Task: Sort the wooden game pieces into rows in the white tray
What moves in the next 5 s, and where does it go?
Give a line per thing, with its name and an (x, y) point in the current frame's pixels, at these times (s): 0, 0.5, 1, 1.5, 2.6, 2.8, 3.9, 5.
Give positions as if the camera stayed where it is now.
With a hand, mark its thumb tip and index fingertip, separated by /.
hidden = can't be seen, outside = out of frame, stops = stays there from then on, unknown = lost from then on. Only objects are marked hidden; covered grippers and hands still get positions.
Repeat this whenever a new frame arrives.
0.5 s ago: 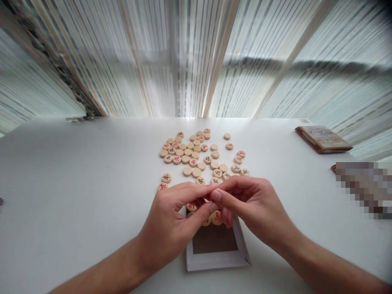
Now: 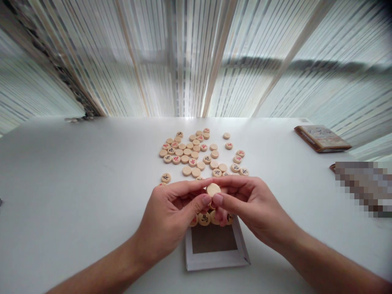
round wooden piece with black chariot character: (213, 191) (219, 197) (210, 191) (212, 192) (220, 205) (230, 203) (229, 217) (229, 217)
left hand: (215, 196)/(221, 177) (219, 210)/(227, 191) (219, 200)/(219, 181) (222, 200)/(219, 181) (209, 213)/(222, 216) (210, 205)/(221, 204) (199, 191)/(209, 191) (198, 190)/(208, 191)
right hand: (208, 207)/(203, 183) (208, 210)/(213, 202) (211, 207)/(202, 184) (209, 207)/(201, 183) (218, 219)/(212, 208) (230, 215)/(229, 206) (235, 221)/(235, 229) (236, 221)/(237, 228)

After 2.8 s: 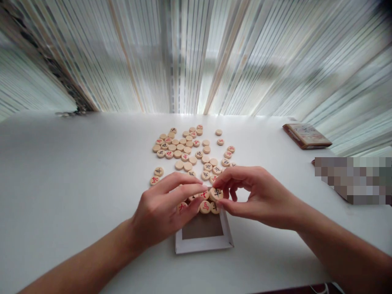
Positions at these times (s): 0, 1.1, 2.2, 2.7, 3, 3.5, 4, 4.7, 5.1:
round wooden piece with black chariot character: (216, 194) (216, 207) stops
left hand: (198, 194)/(207, 193) (188, 182)/(197, 182) (188, 182)/(197, 182) (187, 182)/(196, 183) (170, 163)/(177, 162) (149, 145)/(152, 145) (153, 147)/(154, 148) (157, 150)/(160, 151) (158, 150)/(160, 151)
right hand: (216, 204)/(216, 196) (221, 210)/(221, 217) (222, 210)/(223, 216) (221, 209)/(223, 217) (233, 180)/(244, 199) (248, 147)/(253, 163) (245, 148)/(250, 164) (242, 149)/(248, 163) (243, 148)/(242, 158)

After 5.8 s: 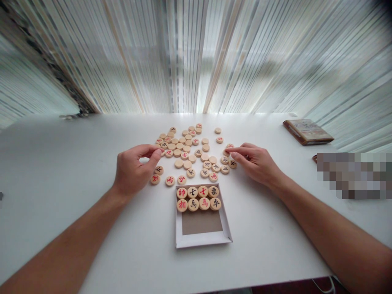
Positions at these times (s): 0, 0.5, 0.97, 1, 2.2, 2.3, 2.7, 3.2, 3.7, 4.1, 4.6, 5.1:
round wooden piece with red chariot character: (227, 152) (234, 154) (235, 154) (236, 153) (192, 177) (193, 178) (194, 180) (194, 178) (193, 174) (198, 180) stops
left hand: (159, 151)/(162, 153) (159, 152)/(162, 153) (161, 152)/(163, 153) (161, 152)/(163, 154) (195, 182)/(197, 177) (195, 182)/(198, 178) (197, 185)/(201, 180) (195, 181)/(199, 176) (200, 182)/(199, 168) (200, 189)/(203, 173) stops
right hand: (233, 153)/(225, 151) (233, 151)/(235, 151) (232, 155)/(235, 154) (233, 153)/(236, 153) (195, 181)/(195, 175) (195, 182)/(195, 175) (194, 186)/(197, 181) (197, 180)/(197, 176) (194, 186)/(193, 168) (191, 198)/(198, 177) (196, 181)/(198, 179) (192, 197)/(198, 177)

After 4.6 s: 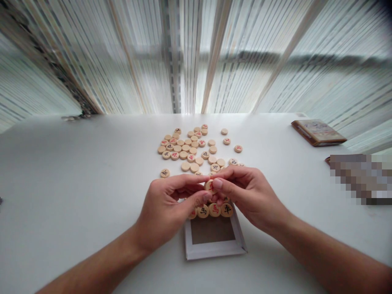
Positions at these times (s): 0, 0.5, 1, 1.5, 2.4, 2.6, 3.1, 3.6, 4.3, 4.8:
round wooden piece with red chariot character: (211, 187) (213, 186) (211, 187) (209, 186) (205, 182) (207, 188) (208, 191) (211, 193) (211, 193) (210, 186)
left hand: (213, 196)/(216, 180) (212, 193)/(216, 178) (216, 203)/(218, 187) (211, 194)/(212, 182) (209, 190)/(205, 178) (213, 195)/(208, 181) (213, 200)/(214, 185) (218, 203)/(218, 187) (217, 205)/(218, 186) (209, 189)/(212, 179)
right hand: (210, 187)/(210, 185) (207, 206)/(210, 182) (207, 200)/(214, 189) (208, 196)/(209, 182) (206, 196)/(204, 177) (204, 204)/(198, 180) (209, 193)/(198, 179) (210, 190)/(202, 198) (208, 193)/(197, 191) (203, 207)/(203, 177)

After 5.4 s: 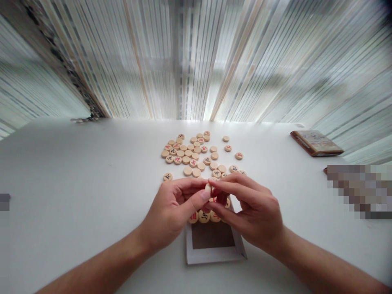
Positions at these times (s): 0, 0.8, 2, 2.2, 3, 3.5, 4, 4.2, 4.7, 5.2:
round wooden piece with red chariot character: (208, 190) (208, 199) (192, 236) (192, 234) stops
left hand: (216, 194)/(223, 191) (206, 190)/(211, 182) (190, 178)/(197, 179) (190, 178)/(197, 179) (161, 150)/(166, 152) (159, 151)/(163, 152) (163, 154)/(167, 155) (169, 157)/(170, 157) (178, 160)/(190, 160) (191, 172)/(198, 170)
right hand: (210, 200)/(205, 184) (213, 207)/(206, 197) (194, 241)/(195, 245) (193, 242)/(198, 247) (215, 199)/(216, 205) (239, 152)/(236, 158) (235, 160)/(234, 167) (233, 162)/(234, 170) (228, 172)/(216, 173) (227, 176)/(214, 174)

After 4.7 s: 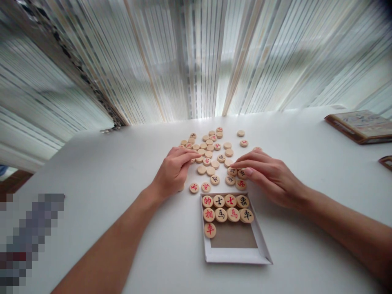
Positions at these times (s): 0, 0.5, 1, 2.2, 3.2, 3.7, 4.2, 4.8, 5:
round wooden piece with red chariot character: (206, 162) (206, 164) (208, 170) (230, 190) (233, 193) (237, 195) (234, 196) (232, 188) (232, 186)
left hand: (191, 159)/(203, 158) (204, 171)/(212, 169) (210, 173)/(213, 168) (238, 182)/(229, 190) (243, 189)/(235, 191) (245, 194)/(239, 192) (253, 210)/(245, 197) (239, 194)/(236, 182) (233, 192)/(234, 184)
right hand: (244, 169)/(231, 170) (243, 173)/(229, 171) (241, 174)/(229, 173) (230, 197)/(232, 197) (233, 192)/(234, 202) (231, 212)/(231, 203) (233, 199)/(236, 211) (234, 200)/(231, 182) (234, 193)/(232, 185)

